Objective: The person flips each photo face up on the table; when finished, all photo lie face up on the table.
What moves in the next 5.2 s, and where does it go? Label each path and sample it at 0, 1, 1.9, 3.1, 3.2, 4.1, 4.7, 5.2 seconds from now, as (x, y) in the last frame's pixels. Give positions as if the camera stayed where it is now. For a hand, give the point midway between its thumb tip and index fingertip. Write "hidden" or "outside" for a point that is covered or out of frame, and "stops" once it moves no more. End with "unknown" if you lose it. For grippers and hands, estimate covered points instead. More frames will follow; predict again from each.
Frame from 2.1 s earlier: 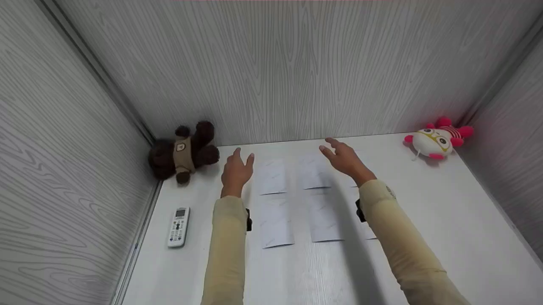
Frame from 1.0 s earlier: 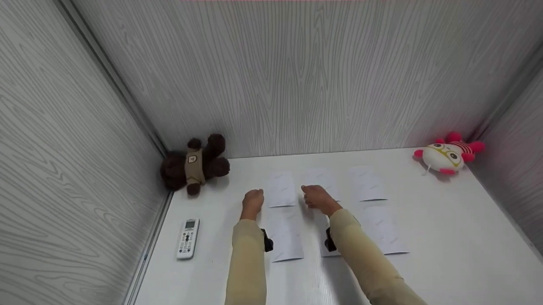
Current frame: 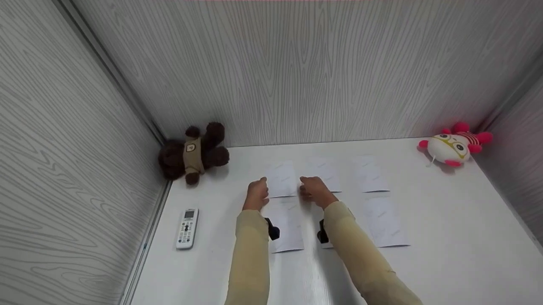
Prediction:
left hand: (260, 177) (267, 179) (266, 177) (272, 171) (272, 168) (274, 173) stops
right hand: (299, 176) (300, 177) (298, 173) (294, 166) (294, 164) (294, 162) stops

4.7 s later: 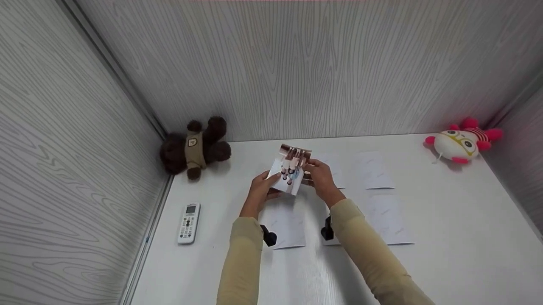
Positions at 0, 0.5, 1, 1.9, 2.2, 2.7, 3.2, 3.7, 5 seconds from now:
left hand: (275, 168) (273, 171) (273, 174) (270, 166) (275, 167) (268, 165) (271, 164) (270, 168) (266, 177)
right hand: (299, 159) (301, 159) (304, 159) (303, 158) (299, 160) (299, 162) (294, 167) (298, 164) (296, 174)

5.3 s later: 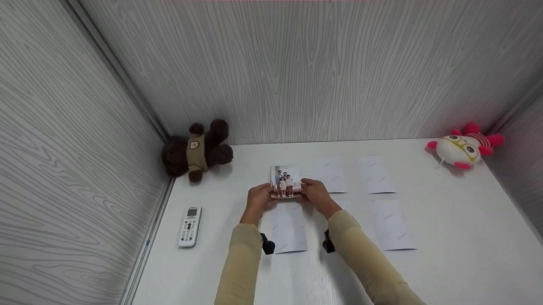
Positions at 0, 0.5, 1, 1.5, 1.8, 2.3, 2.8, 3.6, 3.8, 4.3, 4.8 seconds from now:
family group photo: (330, 175) (330, 175) (330, 175) (330, 175) (330, 175) (330, 175) (335, 174) (339, 169) stops
left hand: (267, 182) (267, 182) (263, 176) (294, 168) (305, 170) (312, 172) (314, 173) (313, 170) (308, 169) (315, 162) (319, 163)
right hand: (298, 179) (299, 178) (318, 169) (346, 162) (352, 167) (351, 170) (350, 173) (345, 172) (349, 168) (349, 164) (347, 164)

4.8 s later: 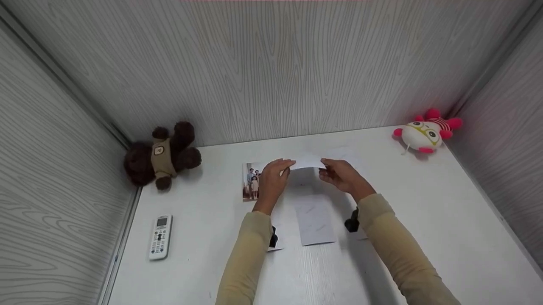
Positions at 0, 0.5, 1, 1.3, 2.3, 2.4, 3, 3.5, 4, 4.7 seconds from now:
family group photo: (307, 163) (302, 156) (305, 168) (304, 168) (305, 171) (305, 172) (304, 170) (300, 168) (299, 172) (301, 165)
left hand: (288, 159) (285, 153) (284, 157) (285, 160) (288, 171) (287, 169) (285, 167) (292, 170) (288, 174) (283, 164)

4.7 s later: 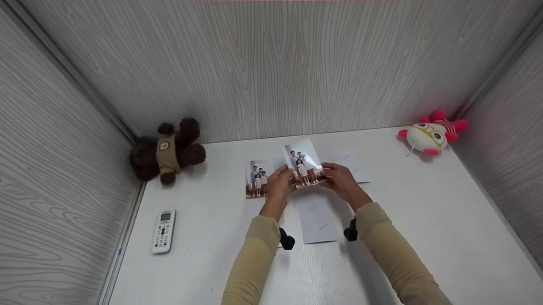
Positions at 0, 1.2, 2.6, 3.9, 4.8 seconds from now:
family group photo: (305, 164) (301, 173) stops
left hand: (287, 162) (284, 172) (282, 170) (318, 158) (329, 163)
right hand: (317, 163) (312, 171) (315, 170) (363, 157) (364, 160)

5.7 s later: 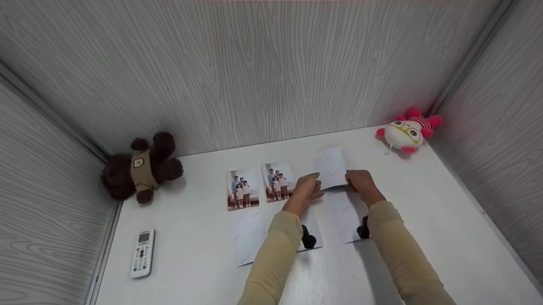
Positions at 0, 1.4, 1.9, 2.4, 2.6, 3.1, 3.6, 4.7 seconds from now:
portrait photo of a man: (331, 168) (320, 168) (314, 166) (316, 177) (316, 177) (317, 162) (316, 169) (315, 163)
left hand: (314, 171) (302, 164) (297, 157) (297, 163) (299, 163) (302, 168) (299, 169) (303, 169)
right hand: (343, 175) (333, 156) (332, 149) (323, 158) (323, 159) (328, 153) (330, 152) (331, 156)

